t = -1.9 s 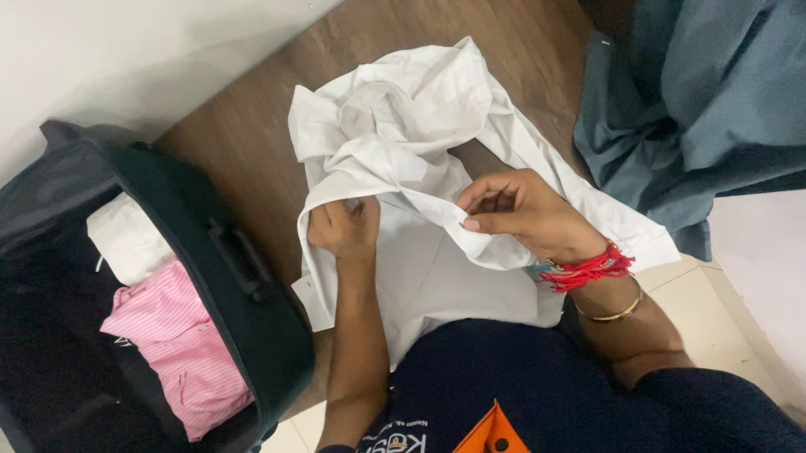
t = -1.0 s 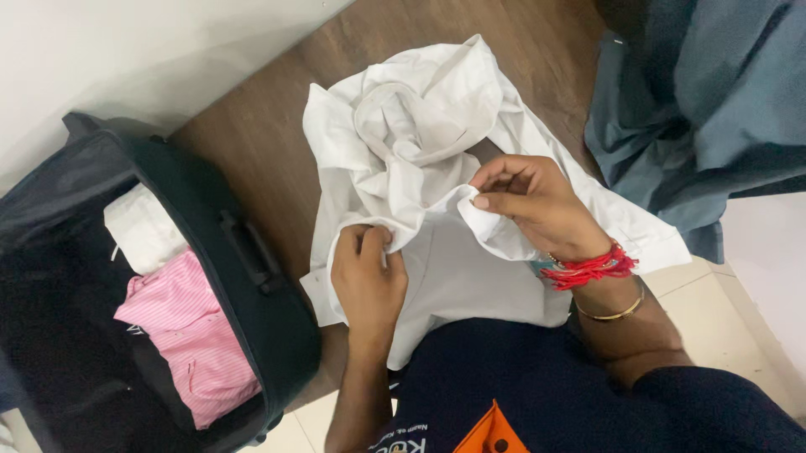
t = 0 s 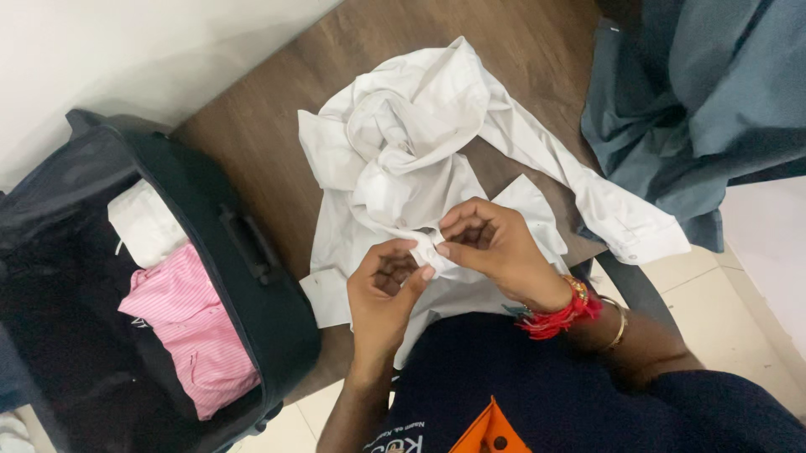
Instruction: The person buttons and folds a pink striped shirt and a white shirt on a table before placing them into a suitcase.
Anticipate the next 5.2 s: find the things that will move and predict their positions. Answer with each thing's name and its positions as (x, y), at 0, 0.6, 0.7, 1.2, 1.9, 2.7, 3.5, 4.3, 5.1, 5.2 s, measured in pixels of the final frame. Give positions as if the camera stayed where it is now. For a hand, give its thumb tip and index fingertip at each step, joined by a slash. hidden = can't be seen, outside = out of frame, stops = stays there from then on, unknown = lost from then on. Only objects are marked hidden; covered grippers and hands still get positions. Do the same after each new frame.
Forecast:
left hand: (432, 272)/(415, 244) (432, 258)/(422, 245) (430, 257)/(422, 245) (430, 255)/(424, 251) (424, 246)/(412, 243) (432, 251)/(424, 246) (435, 249)/(439, 232) (421, 241)/(424, 231) (432, 227)/(423, 231) (434, 227)/(423, 232)
right hand: (445, 250)/(442, 229) (445, 248)/(443, 228) (445, 249)/(442, 230) (444, 253)/(443, 237) (451, 238)/(455, 224) (455, 237)/(442, 224) (449, 250)/(457, 224) (453, 251)/(456, 237) (446, 231)/(443, 217) (446, 230)/(444, 217)

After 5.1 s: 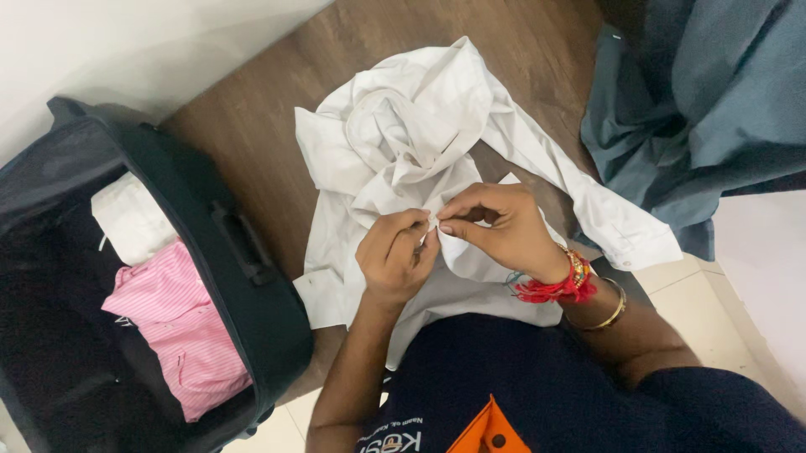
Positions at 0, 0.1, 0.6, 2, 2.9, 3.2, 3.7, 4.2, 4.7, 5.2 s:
left hand: (432, 224)/(424, 227) (434, 224)/(424, 229) (418, 217)/(408, 223) (430, 214)/(429, 216) (438, 221)/(430, 217) (427, 218)/(424, 219) (425, 209)/(433, 202) (429, 236)/(420, 227) (420, 222)/(400, 219) (383, 261)/(382, 244)
right hand: (446, 228)/(443, 213) (446, 227)/(445, 214) (445, 231)/(447, 215) (444, 220)/(443, 210) (467, 218)/(451, 218) (451, 218)/(444, 205) (445, 198)/(440, 209) (465, 213)/(461, 207) (475, 210)/(476, 202) (484, 212)/(488, 199)

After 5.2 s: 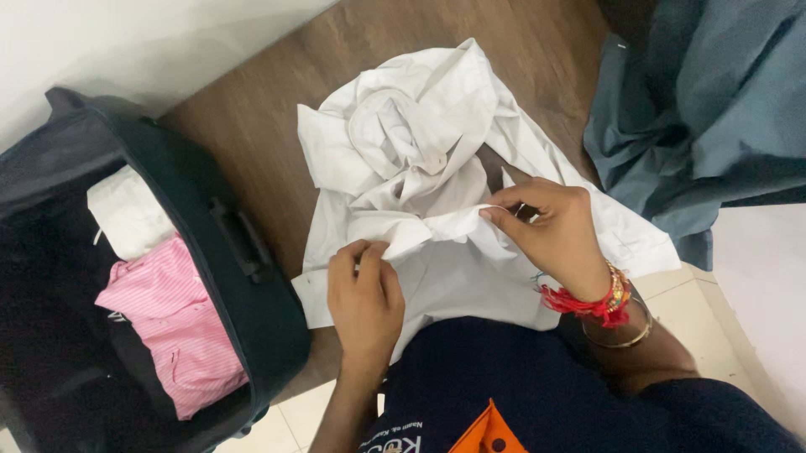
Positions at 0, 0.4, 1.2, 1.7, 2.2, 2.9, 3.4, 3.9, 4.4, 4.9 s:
left hand: (384, 260)/(383, 243) (430, 292)/(424, 270) (428, 267)/(423, 252) (443, 267)/(433, 255) (443, 266)/(438, 256) (436, 256)/(432, 246) (437, 256)/(430, 231) (444, 256)/(445, 225) (436, 262)/(460, 239) (431, 250)/(442, 236)
right hand: (486, 213)/(490, 200) (470, 266)/(464, 252) (464, 249)/(467, 221) (457, 252)/(460, 231) (464, 255)/(453, 231) (453, 254)/(449, 232) (465, 247)/(445, 222) (458, 254)/(452, 222) (457, 256)/(463, 222) (454, 262)/(464, 239)

